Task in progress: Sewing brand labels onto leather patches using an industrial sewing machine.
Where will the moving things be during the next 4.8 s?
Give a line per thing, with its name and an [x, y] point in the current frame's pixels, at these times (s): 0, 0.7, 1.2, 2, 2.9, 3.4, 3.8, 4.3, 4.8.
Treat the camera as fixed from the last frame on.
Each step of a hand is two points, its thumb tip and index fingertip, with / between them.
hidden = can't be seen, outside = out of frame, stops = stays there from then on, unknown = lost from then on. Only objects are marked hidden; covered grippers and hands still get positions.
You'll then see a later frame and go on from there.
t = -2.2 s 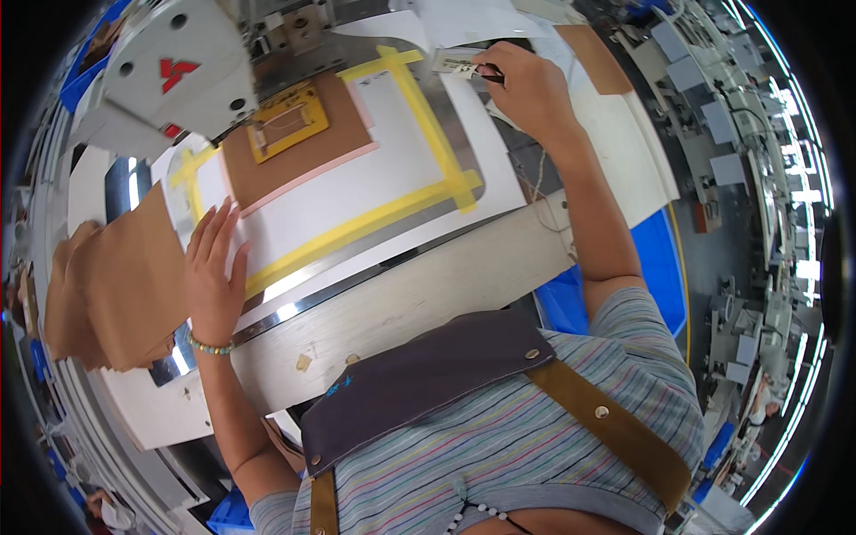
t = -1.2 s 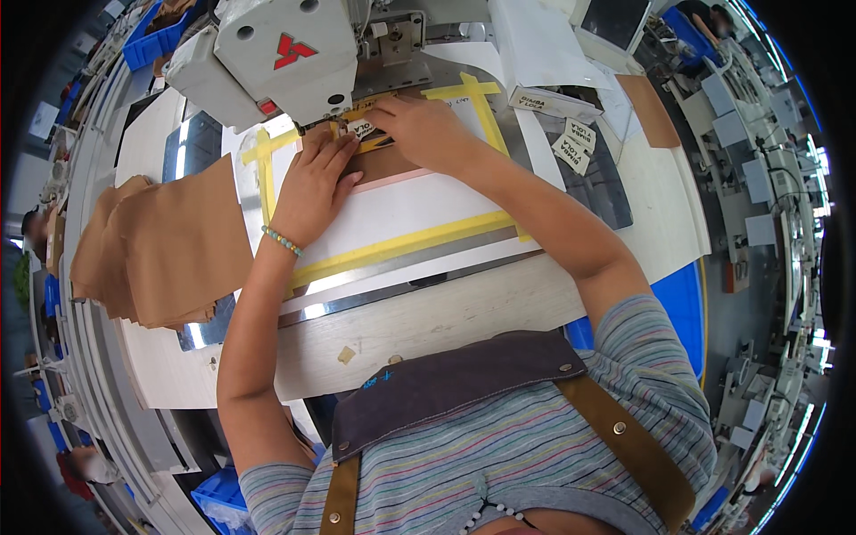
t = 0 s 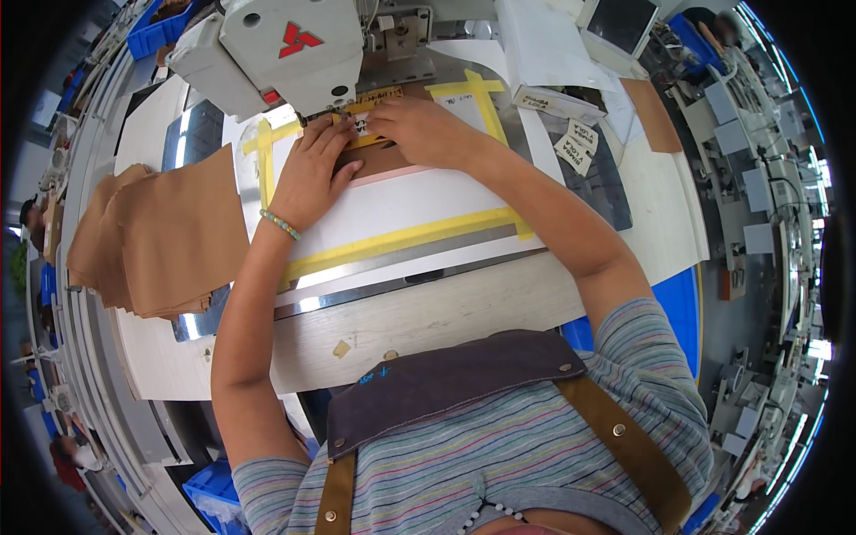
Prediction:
white brand label: [360, 124] [358, 127] [357, 125] [366, 107] [348, 124] [347, 128] [345, 113] [361, 118] [361, 118]
brown leather piece: [372, 144] [372, 144] [372, 144] [372, 144] [356, 144] [352, 142] [346, 128] [341, 132] [362, 138]
black thread snips: [380, 144] [384, 144] [382, 142] [411, 123] [379, 145] [409, 109] [415, 104] [407, 113] [398, 125]
left hand: [356, 163]/[353, 133] [322, 190]/[321, 163] [323, 181]/[322, 157] [333, 165]/[331, 137] [336, 169]/[339, 132] [334, 168]/[339, 134] [332, 147]/[337, 122] [282, 155]/[268, 136] [315, 155]/[302, 136]
right hand: [399, 138]/[370, 130] [393, 136]/[361, 136] [393, 135]/[361, 134] [418, 116]/[394, 104] [389, 141]/[359, 128] [407, 114]/[389, 99] [411, 106]/[396, 93] [406, 112]/[388, 101] [409, 121]/[377, 113]

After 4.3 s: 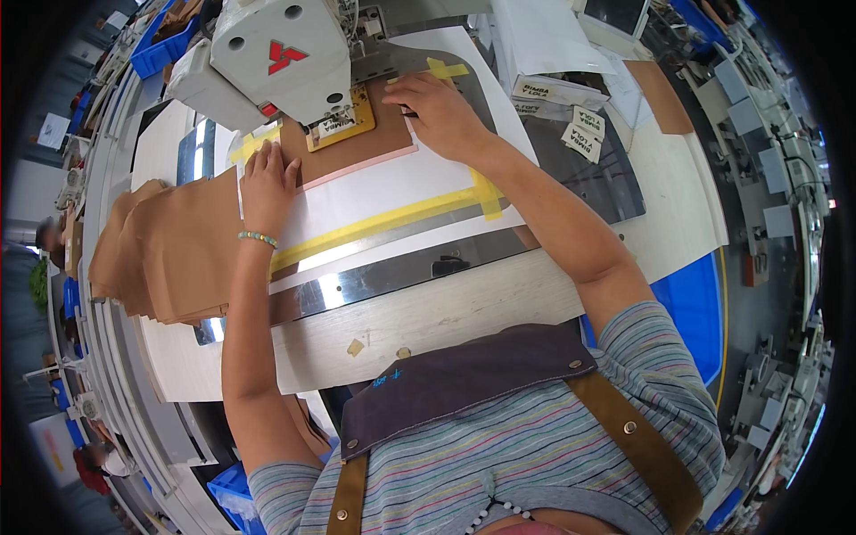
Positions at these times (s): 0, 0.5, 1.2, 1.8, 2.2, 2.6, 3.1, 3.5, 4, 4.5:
white brand label: [334, 123] [334, 123] [362, 136] [313, 217] [261, 242] [174, 370] [294, 419] [266, 431] [266, 431] hidden
brown leather piece: [346, 136] [367, 140] [356, 149] [317, 201] [274, 245] [177, 365] [288, 418] [248, 434] stops
black thread snips: [409, 112] [401, 125] [420, 156] [379, 165] [333, 179] [456, 116] [483, 110] [416, 163] [422, 176] [424, 181]
left hand: [292, 162]/[277, 145] [324, 160]/[310, 143] [337, 173]/[328, 156] [272, 236]/[269, 214] [242, 288]/[230, 261] [172, 386]/[160, 391] [302, 431]/[291, 444] unknown
right hand: [408, 112]/[389, 102] [412, 120]/[379, 115] [422, 157]/[401, 144] [368, 198]/[373, 178] [335, 184]/[334, 173] [431, 127]/[426, 110] [463, 118]/[458, 105] [395, 187]/[387, 160] [405, 190]/[398, 177] [410, 192]/[402, 184]

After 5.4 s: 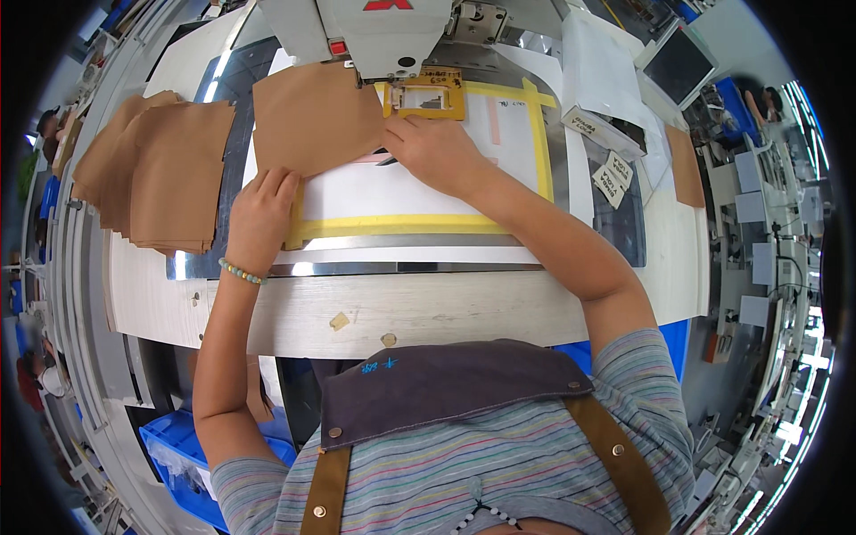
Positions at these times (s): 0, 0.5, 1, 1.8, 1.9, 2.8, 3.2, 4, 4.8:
white brand label: [619, 169] [619, 169] [619, 169] [619, 169] [619, 169] [619, 169] [619, 169] [619, 169] [598, 143]
brown leather piece: [317, 118] [416, 110] [422, 115] [425, 114] [425, 113] [432, 118] stops
black thread snips: [384, 156] [479, 157] [493, 193] [493, 200] [498, 198] [495, 203] [493, 204] [544, 163] [629, 149]
left hand: [288, 196]/[295, 174] [348, 157]/[360, 140] [349, 184]/[360, 152] [341, 184]/[354, 150] [338, 184]/[350, 152] [339, 186]/[348, 146] [344, 186]/[356, 139] [331, 182]/[348, 148] [329, 186]/[348, 150]
right hand: [405, 149]/[394, 142] [498, 152]/[487, 143] [495, 184]/[477, 155] [489, 190]/[474, 155] [488, 190]/[476, 158] [494, 194]/[478, 166] [492, 196]/[473, 165] [548, 157]/[535, 120] [606, 143]/[610, 140]

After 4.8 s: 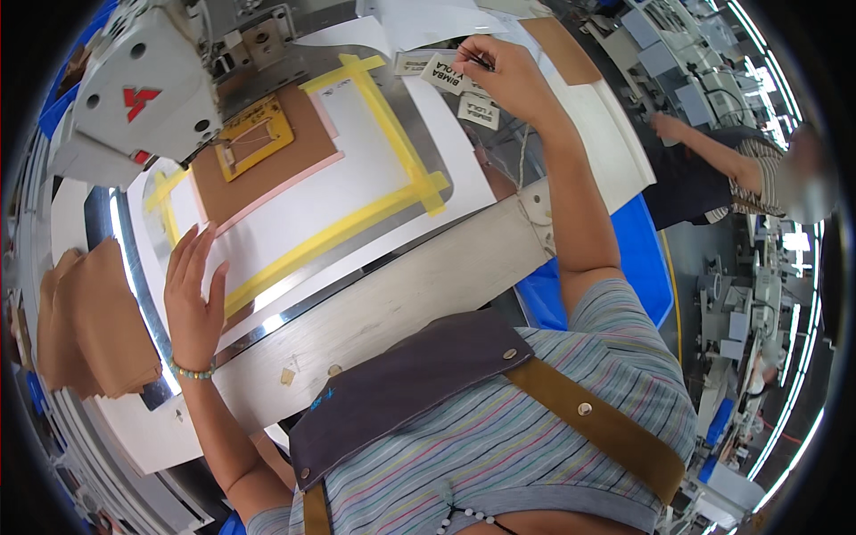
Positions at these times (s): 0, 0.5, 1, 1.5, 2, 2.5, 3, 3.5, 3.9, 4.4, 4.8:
white brand label: [445, 74] [261, 142] [256, 139] [247, 146] [247, 147] [243, 132] [250, 124] [237, 142] [226, 154] [228, 156] [223, 146]
brown leather piece: [263, 155] [263, 155] [263, 155] [263, 155] [263, 155] [263, 155] [263, 155] [249, 159] [242, 164] [244, 167] [239, 155]
black thread snips: [481, 62] [404, 87] [334, 121] [277, 157] hidden hidden hidden [276, 150] [301, 131] [314, 103] [314, 107]
left hand: [217, 264]/[212, 225] [242, 211]/[239, 175] [246, 189]/[242, 156] [229, 197]/[226, 168] [218, 201]/[211, 176] [217, 196]/[212, 169] [220, 188]/[216, 158] [228, 185]/[223, 156] [232, 190]/[231, 159] [229, 193]/[231, 162] [228, 178]/[230, 151]
right hand: [453, 70]/[457, 64] [255, 133]/[259, 127] [291, 127]/[274, 129] [280, 147]/[252, 153] [280, 145]/[253, 153] [271, 136]/[250, 139] [291, 122]/[273, 119] [280, 142]/[254, 140] [309, 128]/[272, 131] [324, 102]/[297, 100] [324, 104]/[295, 103]

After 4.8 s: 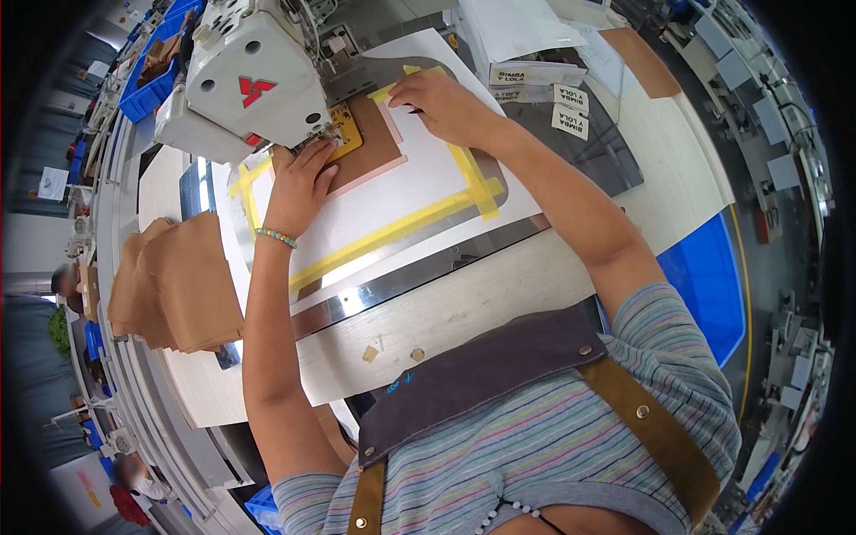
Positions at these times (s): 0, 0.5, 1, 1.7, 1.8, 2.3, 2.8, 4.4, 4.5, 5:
white brand label: [328, 139] [326, 138] [326, 138] [352, 137] [352, 137] [299, 218] [278, 260] [318, 438] [318, 438] hidden
brown leather piece: [342, 148] [336, 150] [346, 150] [364, 146] [361, 146] [308, 213] [292, 266] [319, 432] stops
black thread snips: [415, 110] [411, 114] [408, 114] [413, 144] [410, 152] [379, 181] [329, 191] [386, 131] [386, 128] [432, 110]
left hand: [331, 169]/[334, 145] [280, 172]/[274, 153] [303, 181]/[287, 163] [325, 168]/[323, 164] [323, 170]/[324, 168] [285, 277]/[292, 253] [266, 321]/[264, 290] [332, 460]/[326, 473] [323, 444]/[313, 461] [302, 424]/[289, 434]
right hand: [424, 108]/[396, 105] [418, 112]/[391, 110] [418, 110]/[385, 110] [411, 150]/[406, 134] [411, 156]/[406, 147] [386, 218]/[400, 203] [328, 201]/[339, 187] [364, 144]/[366, 138] [364, 142]/[367, 136] [406, 121]/[408, 117]

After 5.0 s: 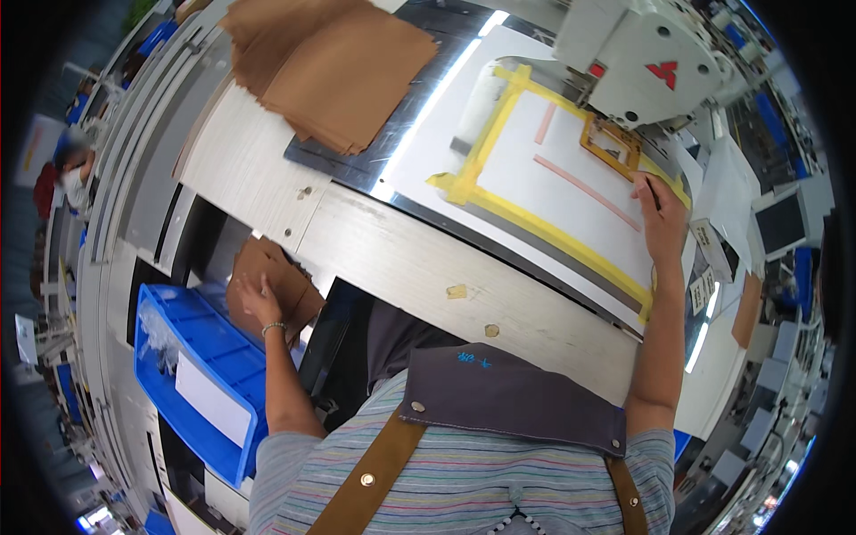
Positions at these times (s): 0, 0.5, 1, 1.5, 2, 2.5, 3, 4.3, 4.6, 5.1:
brown leather piece: [273, 285] [299, 310] [299, 310] [299, 310] [299, 310] [299, 310] [299, 310] hidden hidden hidden
brown leather piece: [352, 78] [355, 73] [355, 63] [488, 102] [507, 113] [512, 111] [593, 150] [594, 158] stops
black thread snips: [654, 195] [639, 202] [628, 201] [591, 184] [550, 185] [559, 185] [604, 221] [622, 260] stops
left hand: [263, 269]/[242, 265] [373, 136]/[366, 121] [347, 105]/[348, 111] [552, 137]/[553, 132] [462, 179]/[476, 164] [469, 162]/[486, 152] [525, 153]/[538, 149] [514, 176]/[538, 151] [515, 182]/[548, 150] [506, 174]/[532, 144]
right hand: [637, 181]/[634, 177] [623, 190]/[622, 187] [611, 192]/[613, 191] [581, 184]/[586, 155] [562, 180]/[561, 171] [571, 178]/[570, 170] [618, 220]/[617, 215] [628, 254]/[626, 221] stops

